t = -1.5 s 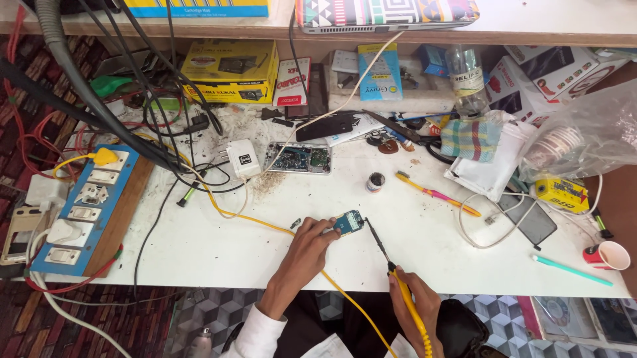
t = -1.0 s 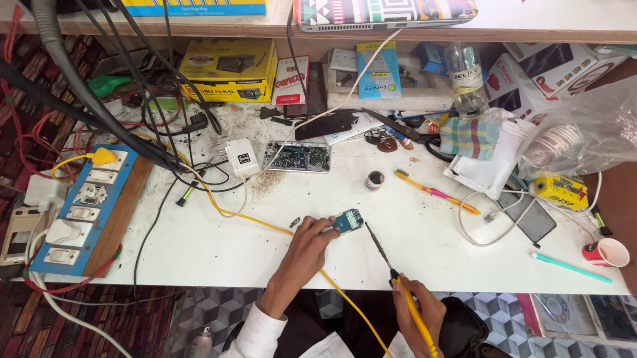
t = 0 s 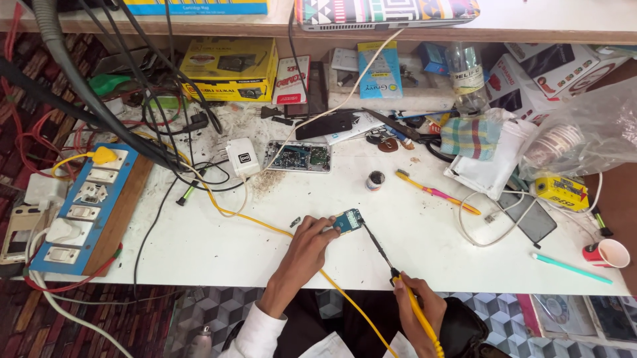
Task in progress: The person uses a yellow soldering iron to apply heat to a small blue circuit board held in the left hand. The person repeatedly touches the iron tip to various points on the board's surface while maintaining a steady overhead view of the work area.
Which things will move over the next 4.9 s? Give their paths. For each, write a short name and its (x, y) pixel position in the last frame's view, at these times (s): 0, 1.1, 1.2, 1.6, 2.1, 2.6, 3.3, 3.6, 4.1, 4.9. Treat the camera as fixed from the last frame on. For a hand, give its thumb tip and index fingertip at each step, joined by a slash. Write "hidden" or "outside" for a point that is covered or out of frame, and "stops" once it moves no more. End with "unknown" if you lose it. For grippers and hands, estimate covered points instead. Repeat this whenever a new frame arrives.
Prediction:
yellow soldering iron: (402, 282) (405, 279) (404, 279) (413, 276) (412, 277) (402, 273) stops
right hand: (399, 281)/(402, 277) (406, 276)/(404, 273) (406, 274)/(402, 271) (417, 270)/(408, 276) (416, 271)/(408, 273) (403, 267)/(397, 268) (412, 265)/(405, 267) stops

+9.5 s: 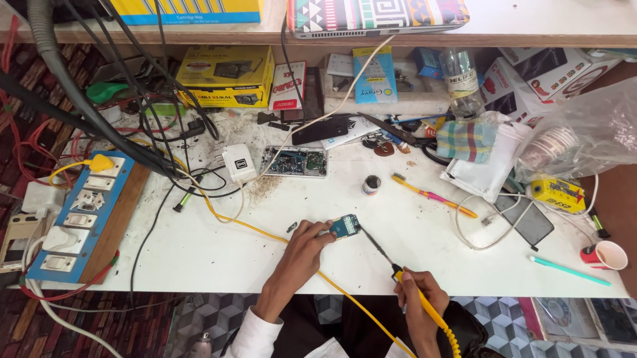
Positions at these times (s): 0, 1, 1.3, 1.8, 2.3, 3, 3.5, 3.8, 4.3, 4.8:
right hand: (406, 272)/(400, 275) (408, 272)/(402, 273) (411, 272)/(405, 273) (407, 273)/(401, 275) (399, 276)/(402, 276) (410, 280)/(405, 281) (409, 275)/(405, 283) (408, 275)/(409, 284) stops

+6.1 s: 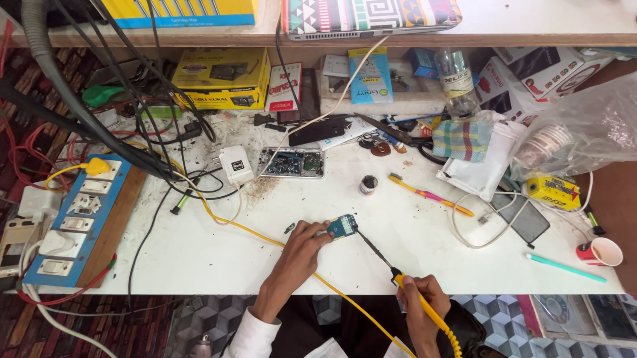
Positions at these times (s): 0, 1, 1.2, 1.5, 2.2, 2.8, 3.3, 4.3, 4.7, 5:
yellow soldering iron: (403, 282) (403, 282) (405, 281) (403, 282) (408, 280) (405, 280) (395, 278) (409, 248) (409, 246) (418, 247)
left hand: (316, 250)/(331, 236) (317, 249)/(332, 237) (317, 249)/(332, 237) (317, 251)/(332, 236) (311, 253)/(331, 235) (312, 253)/(331, 236) (318, 250)/(330, 236) (316, 251)/(333, 236) (317, 251)/(332, 236) (321, 243)/(318, 228)
right hand: (408, 276)/(409, 289) (407, 276)/(407, 289) (409, 275)/(408, 288) (408, 275)/(407, 288) (412, 273)/(411, 287) (405, 273)/(407, 288) (393, 272)/(399, 282) (409, 241)/(414, 254) (407, 238)/(414, 253) (421, 241)/(423, 254)

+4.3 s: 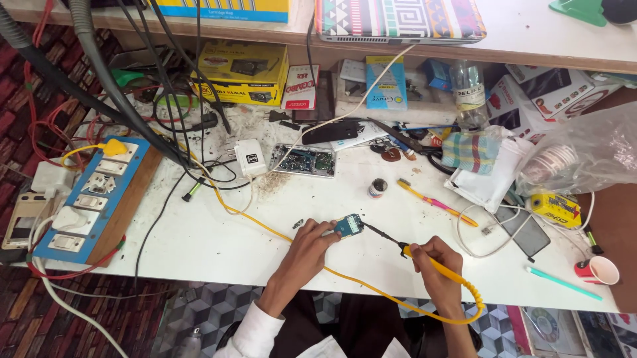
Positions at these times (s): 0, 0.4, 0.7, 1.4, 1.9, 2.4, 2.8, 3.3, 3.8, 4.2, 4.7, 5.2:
yellow soldering iron: (413, 253) (414, 250) (423, 252) (428, 265) (418, 270) (416, 273) (413, 272) (408, 263) (409, 263) (406, 260) (406, 261) (415, 261)
small blue circuit board: (346, 226) (346, 226) (345, 227) (350, 237) stops
left hand: (321, 249)/(339, 235) (322, 249)/(338, 235) (327, 241)/(325, 226) (330, 243)/(331, 236) (325, 240)/(335, 228) stops
right hand: (414, 245)/(417, 258) (412, 242)/(418, 258) (426, 246)/(427, 259) (433, 260)/(433, 272) (420, 262)/(422, 275) (416, 267)/(418, 280) (414, 264)/(418, 279) (402, 260)/(414, 272) (407, 255)/(420, 273) (402, 259)/(411, 268) (401, 256)/(412, 267) (412, 254)/(420, 266)

